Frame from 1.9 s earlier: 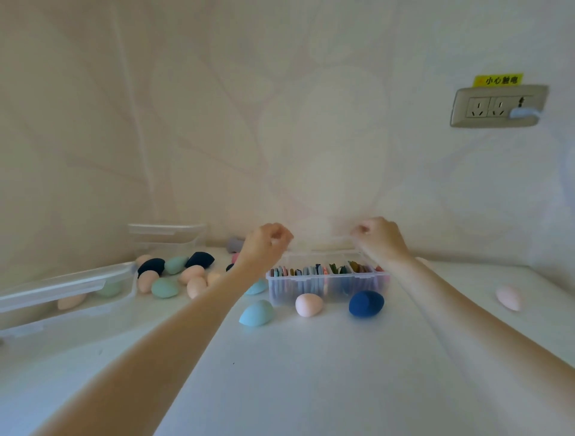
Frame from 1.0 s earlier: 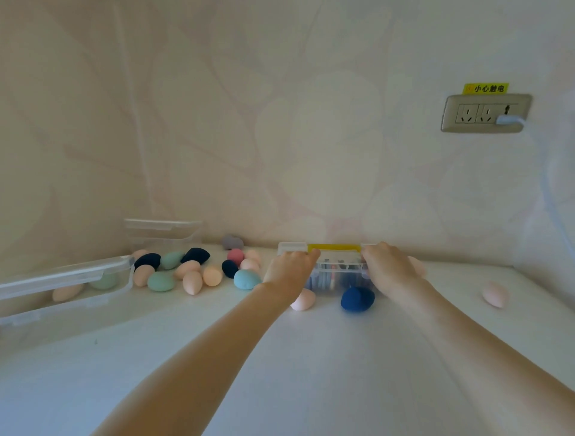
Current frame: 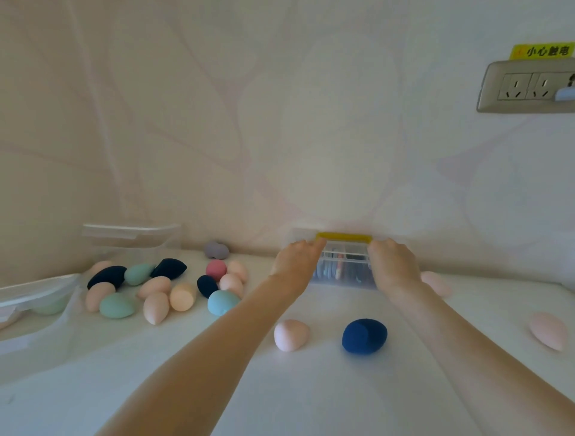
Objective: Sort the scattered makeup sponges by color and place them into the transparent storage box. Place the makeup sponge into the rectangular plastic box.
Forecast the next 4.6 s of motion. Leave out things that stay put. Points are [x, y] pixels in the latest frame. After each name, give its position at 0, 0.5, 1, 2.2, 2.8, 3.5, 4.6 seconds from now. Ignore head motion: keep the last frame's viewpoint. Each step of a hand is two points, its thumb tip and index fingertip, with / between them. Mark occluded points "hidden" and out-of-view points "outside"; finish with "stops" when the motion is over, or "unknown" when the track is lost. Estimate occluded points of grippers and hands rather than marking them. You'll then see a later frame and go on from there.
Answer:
clear box with yellow handle: [341, 262] [341, 273] stops
clear box with white-rimmed hinged lid: [32, 328] [32, 328] [22, 319] [166, 330] [210, 316] [241, 320] [261, 330]
light blue makeup sponge: [226, 349] [226, 349] [226, 349] [226, 349] [272, 337] [296, 307] [217, 327]
left hand: [305, 260]/[319, 233] [214, 275]/[231, 251] [8, 374]/[46, 325] [91, 335]/[103, 298] [131, 295]/[140, 272] [169, 307]/[167, 284] [218, 313]/[221, 311]
right hand: [378, 266]/[374, 254] [243, 274]/[243, 268] [62, 307]/[44, 316] [211, 322]/[182, 332] [277, 349]/[262, 323] [294, 320]/[296, 300] [264, 285]/[244, 287]

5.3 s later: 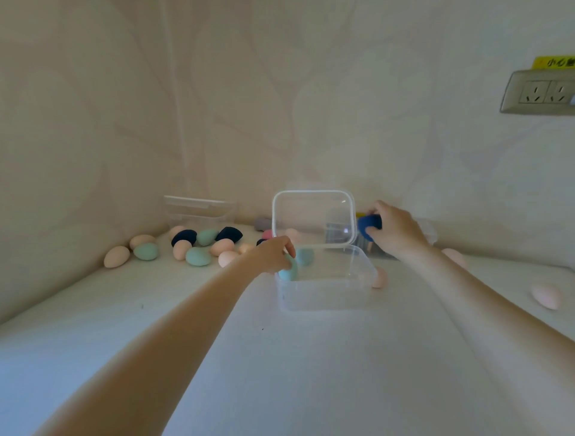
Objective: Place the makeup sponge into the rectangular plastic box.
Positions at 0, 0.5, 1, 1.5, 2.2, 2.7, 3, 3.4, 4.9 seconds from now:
dark blue makeup sponge: [369, 227] [303, 265] [306, 254] [305, 268] [300, 263] [312, 263] [304, 268] [303, 268] [312, 269]
peach makeup sponge: [228, 259] [228, 259] [228, 259] [228, 259] [228, 259] [228, 259] [236, 261] hidden [294, 243]
left hand: [285, 263]/[292, 257] [289, 261]/[293, 253] [289, 262]/[293, 256] [293, 261]/[293, 255] [300, 257]/[294, 251] [289, 258]/[291, 249] [241, 239]/[248, 241] [233, 240]/[230, 230] [285, 253]/[285, 233]
right hand: [370, 227]/[367, 217] [303, 271]/[309, 263] [318, 250]/[309, 243] [312, 278]/[316, 276] [301, 273]/[318, 278] [315, 267]/[323, 259] [309, 270]/[310, 255] [298, 278]/[282, 267] [287, 256]/[291, 248]

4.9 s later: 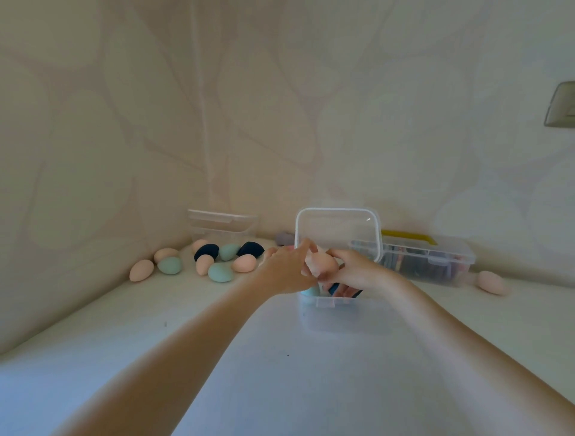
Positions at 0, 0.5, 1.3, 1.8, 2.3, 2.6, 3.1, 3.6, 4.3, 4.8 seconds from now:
dark blue makeup sponge: [341, 290] [341, 290] [324, 284] [324, 284] [324, 285] [330, 287] [334, 287] [352, 295] [379, 306] [379, 306]
peach makeup sponge: [323, 264] [346, 276] [338, 257] [349, 264] [341, 281] [345, 289] [345, 286] [346, 291] [356, 289] [407, 298]
light pink angled makeup sponge: [402, 306] [402, 306] [402, 306] [402, 306] [402, 306] [402, 306] [406, 301] [376, 272] [374, 290] [430, 299]
left hand: [311, 272]/[311, 251] [311, 283]/[314, 252] [319, 281]/[323, 256] [329, 281]/[323, 264] [327, 278]/[329, 257] [328, 290]/[350, 276] [330, 284]/[344, 273] [350, 276]/[343, 267] [350, 286]/[365, 275] [408, 294]/[430, 280]
right hand: [314, 276]/[317, 267] [344, 295]/[345, 278] [335, 278]/[332, 263] [340, 275]/[350, 267] [345, 285]/[345, 289] [355, 288]/[352, 288] [403, 302]/[391, 300] [372, 272]/[367, 264] [376, 273]/[371, 272] [430, 275]/[419, 273]

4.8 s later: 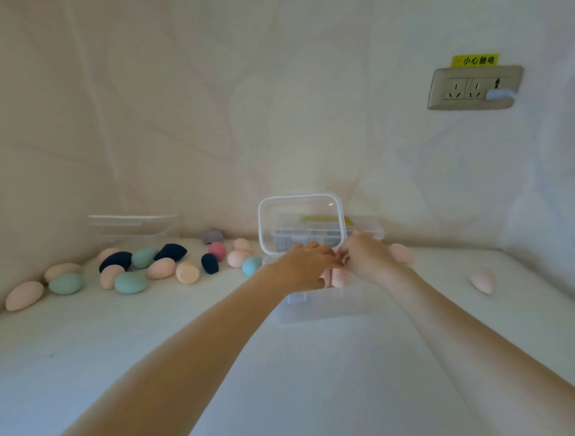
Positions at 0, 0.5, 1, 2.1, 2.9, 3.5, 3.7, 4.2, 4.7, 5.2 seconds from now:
clear box with white-rimmed hinged lid: [316, 292] [316, 292] [316, 292] [316, 292] [316, 292] [316, 292] [316, 292] [316, 292] [259, 300] [258, 296]
dark blue makeup sponge: [300, 292] [300, 292] [300, 292] [300, 292] [300, 292] [300, 292] [300, 292] [300, 292] [246, 290] [255, 286]
peach makeup sponge: [324, 280] [323, 286] hidden hidden hidden hidden hidden [267, 286] [264, 278] hidden
light pink angled makeup sponge: [339, 278] [342, 279] [340, 274] [339, 272] [399, 280] [375, 285] [344, 283] [286, 282] hidden hidden
pale pink makeup sponge: [401, 254] [390, 254] [394, 230] [351, 290] [280, 297] stops
pale pink makeup sponge: [482, 281] [482, 281] [482, 281] [482, 281] [422, 261] [372, 245] [349, 253] [280, 262] [274, 293] [278, 291]
left hand: [325, 275]/[345, 259] [341, 261]/[349, 260] [336, 260]/[344, 255] [336, 273]/[340, 275] [394, 276]/[404, 276] [383, 301]/[386, 278] [348, 300]/[354, 279] [269, 282]/[280, 283] [249, 260]/[277, 258] [246, 281]/[264, 273]
right hand: [344, 254]/[337, 254] [391, 256]/[393, 252] [403, 228]/[396, 226] [339, 280]/[341, 268] [468, 293]/[471, 288] [376, 238]/[381, 232] [347, 248]/[356, 245] [284, 262]/[284, 251] [277, 291]/[274, 283] [277, 281]/[279, 266]

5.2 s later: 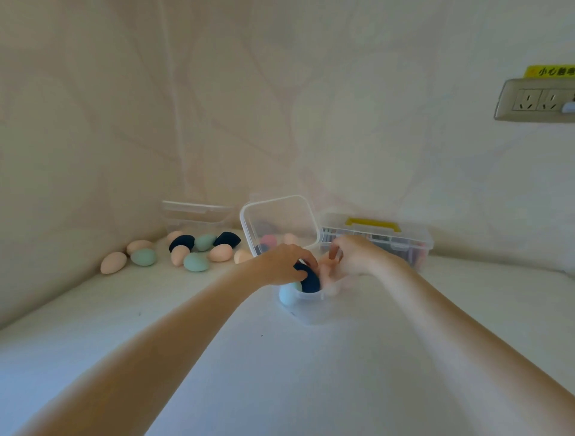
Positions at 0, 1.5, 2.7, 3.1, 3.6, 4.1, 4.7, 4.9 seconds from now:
clear box with white-rimmed hinged lid: [309, 286] [310, 280] [309, 280] [297, 278] [293, 274] [301, 272] stops
light blue makeup sponge: [289, 294] [289, 292] [272, 274] [271, 258] [265, 255] [270, 261] [267, 268] [268, 270]
dark blue makeup sponge: [307, 277] [280, 271] [288, 267] [284, 257] stops
pale pink makeup sponge: [330, 283] hidden [300, 287] [293, 278] [287, 279] [302, 276] [279, 281] [280, 280]
left hand: [301, 271]/[316, 266] [278, 263]/[287, 262] [284, 274]/[285, 260] [267, 254]/[287, 245] [268, 257]/[264, 243] [275, 258]/[271, 244] [279, 259]/[268, 259] [278, 257]/[275, 260]
right hand: [329, 274]/[330, 261] [311, 285]/[292, 285] [301, 285]/[276, 264] [324, 252]/[297, 262] [297, 263]/[285, 266] [308, 269]/[303, 263] [281, 273]/[283, 276] [285, 273]/[284, 277]

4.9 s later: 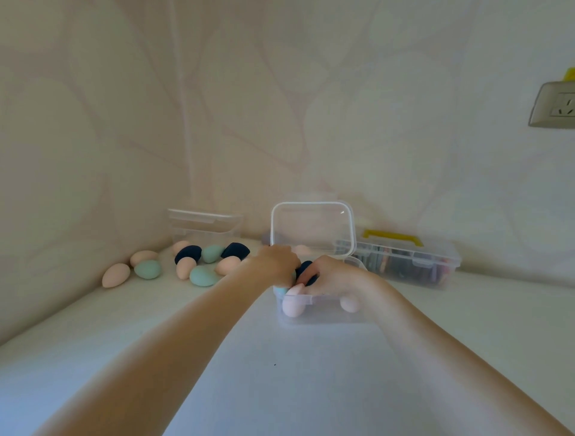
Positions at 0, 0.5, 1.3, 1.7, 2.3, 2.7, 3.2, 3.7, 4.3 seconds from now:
light blue makeup sponge: [280, 289] [285, 282] [293, 270] [287, 268] [294, 269] [296, 271] [299, 272] stops
dark blue makeup sponge: [306, 273] [306, 273] [310, 274] [309, 275] [308, 277] [313, 278] [315, 279] stops
left hand: [290, 273]/[287, 277] [293, 267]/[288, 270] [291, 271]/[302, 255] [301, 286]/[305, 259] [290, 283]/[289, 273] [293, 284]/[289, 277] [297, 288]/[297, 266] [301, 286]/[300, 252] [295, 283]/[295, 261]
right hand: [298, 293]/[297, 297] [290, 294]/[293, 296] [298, 285]/[298, 284] [306, 286]/[294, 286] [337, 269]/[311, 280] [323, 279]/[302, 273] [323, 270]/[309, 266] [362, 252]/[332, 263] [344, 278]/[322, 279]

